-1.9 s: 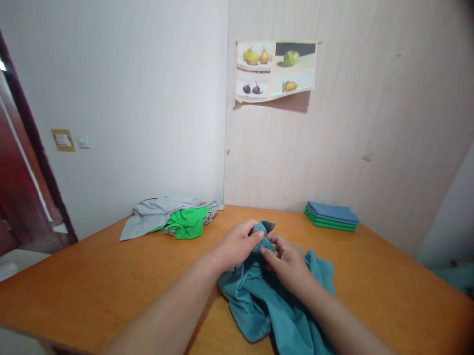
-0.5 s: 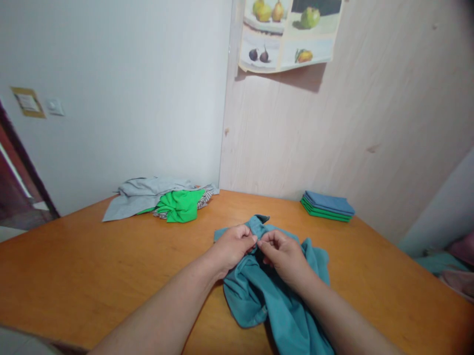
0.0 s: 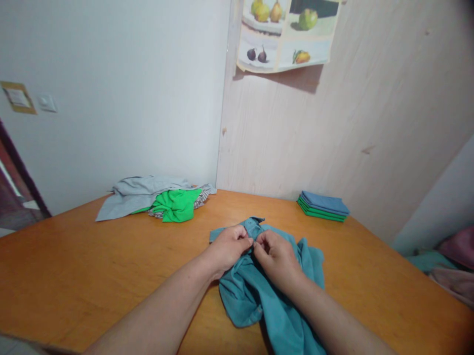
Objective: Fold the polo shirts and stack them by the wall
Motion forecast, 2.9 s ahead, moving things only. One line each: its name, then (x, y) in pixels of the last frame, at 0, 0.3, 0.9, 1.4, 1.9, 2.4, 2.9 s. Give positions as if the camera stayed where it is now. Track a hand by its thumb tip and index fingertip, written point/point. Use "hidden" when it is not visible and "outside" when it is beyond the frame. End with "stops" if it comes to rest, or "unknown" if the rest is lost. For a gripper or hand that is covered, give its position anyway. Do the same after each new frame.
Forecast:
left hand: (255, 242)/(247, 245) (257, 241)/(248, 244) (246, 247)/(248, 237) (256, 242)/(255, 245) stops
right hand: (257, 244)/(259, 250) (257, 244)/(256, 250) (274, 225)/(272, 234) (272, 226)/(265, 230) (259, 242)/(262, 247) stops

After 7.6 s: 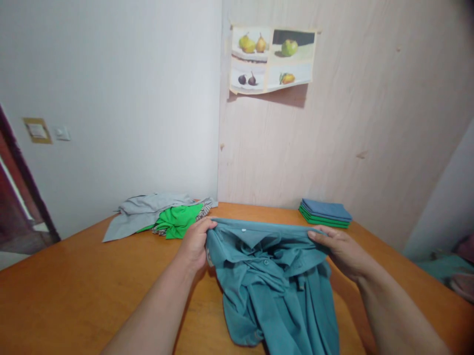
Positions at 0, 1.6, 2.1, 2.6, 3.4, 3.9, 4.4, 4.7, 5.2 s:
teal polo shirt: (276, 284) (279, 301) (283, 298) (297, 293) (270, 248) (278, 268) (273, 269) (264, 258) (263, 248)
left hand: (218, 225)/(218, 222) (243, 274)/(248, 260) (242, 279)/(245, 271) (233, 272)/(238, 270) (211, 225)/(207, 217) (213, 217)/(212, 225) (222, 232)/(221, 237) (198, 216)/(200, 214) (191, 212)/(191, 210)
right hand: (309, 234)/(306, 238) (284, 252)/(284, 250) (313, 226)/(312, 232) (341, 225)/(327, 216) (351, 228)/(351, 226) (345, 230)/(350, 235) (314, 248)/(319, 240) (323, 240)/(322, 233) (342, 233)/(345, 226)

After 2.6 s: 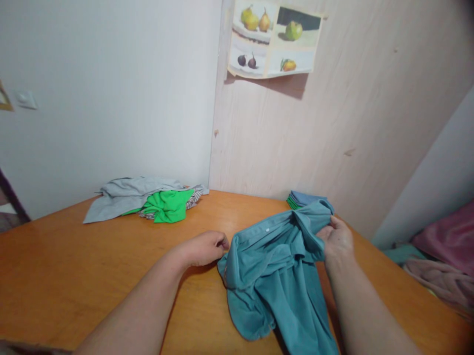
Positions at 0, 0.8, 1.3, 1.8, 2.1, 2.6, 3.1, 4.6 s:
teal polo shirt: (280, 273) (258, 233) (264, 252) (259, 253) (252, 243) (252, 233) (259, 240) (257, 237)
left hand: (222, 255)/(227, 253) (202, 209)/(198, 202) (204, 202)/(203, 210) (213, 217)/(211, 222) (189, 200)/(191, 199) (182, 196)/(182, 194) (206, 205)/(196, 198) unknown
right hand: (324, 215)/(312, 207) (333, 218)/(332, 216) (327, 220)/(331, 224) (298, 235)/(303, 228) (307, 228)/(306, 222) (324, 222)/(327, 216) (319, 223)/(322, 220) (314, 237)/(309, 246)

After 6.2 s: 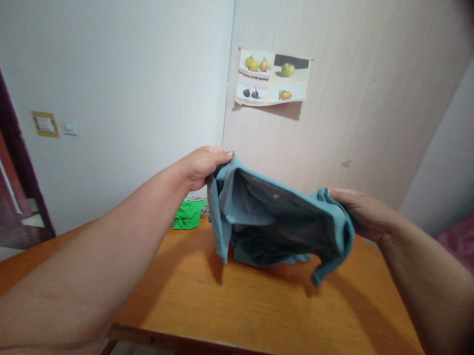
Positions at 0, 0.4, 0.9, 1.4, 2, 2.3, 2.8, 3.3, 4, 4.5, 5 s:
teal polo shirt: (278, 225) (257, 268) (259, 273) (259, 268) (258, 274) (256, 274) (252, 274) stops
left hand: (237, 155)/(231, 163) (221, 188)/(220, 189) (224, 252)/(234, 245) (243, 220)/(243, 206) (252, 249)/(251, 231) (245, 238)/(245, 229) (250, 253)/(253, 257) (254, 257)/(257, 258) (256, 250)/(259, 248) (255, 249)/(257, 246) (255, 253)/(257, 250)
right hand: (321, 195)/(321, 204) (303, 220)/(305, 224) (296, 269)/(286, 253) (281, 224)/(274, 212) (270, 235)/(266, 221) (274, 232)/(273, 221) (264, 250)/(266, 254) (266, 259)/(264, 259) (260, 245)/(262, 248) (262, 248)/(262, 249) (262, 251)/(263, 252)

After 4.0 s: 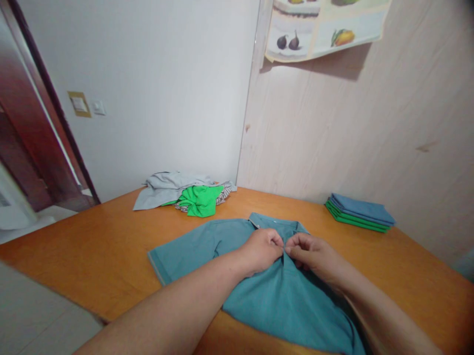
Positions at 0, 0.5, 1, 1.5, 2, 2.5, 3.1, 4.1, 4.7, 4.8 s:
left hand: (280, 254)/(284, 251) (280, 253)/(282, 249) (278, 257)/(281, 254) (279, 257)/(282, 254) (278, 256)/(281, 253) (282, 252)/(282, 252) (277, 252)/(279, 249) (274, 258)/(283, 248) (276, 253)/(276, 258) (274, 254)/(275, 258)
right hand: (286, 250)/(289, 252) (288, 253)/(288, 254) (288, 257)/(289, 258) (288, 255)/(289, 258) (288, 251)/(290, 256) (285, 255)/(288, 258) (286, 257)/(288, 258) (290, 263)/(293, 267) (285, 273)/(288, 275) (283, 263)/(287, 268)

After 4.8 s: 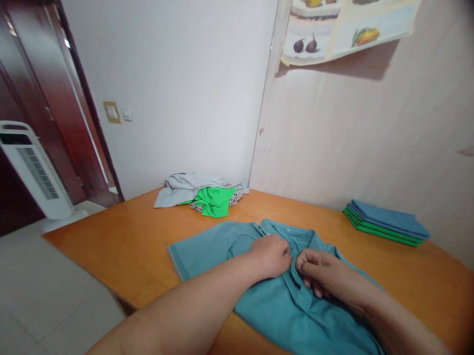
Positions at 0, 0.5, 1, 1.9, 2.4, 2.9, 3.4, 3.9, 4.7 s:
left hand: (287, 258)/(288, 262) (289, 264)/(291, 267) (291, 247)/(292, 251) (290, 249)/(293, 251) (294, 252)/(294, 252) (290, 255)/(292, 249) (290, 253)/(288, 239) (290, 252)/(287, 237) (283, 254)/(292, 243)
right hand: (297, 268)/(301, 274) (294, 256)/(308, 268) (300, 247)/(302, 250) (301, 244)/(301, 253) (296, 251)/(300, 254) (295, 256)/(297, 260) (294, 256)/(296, 258) (294, 254)/(298, 258) (299, 255)/(308, 263)

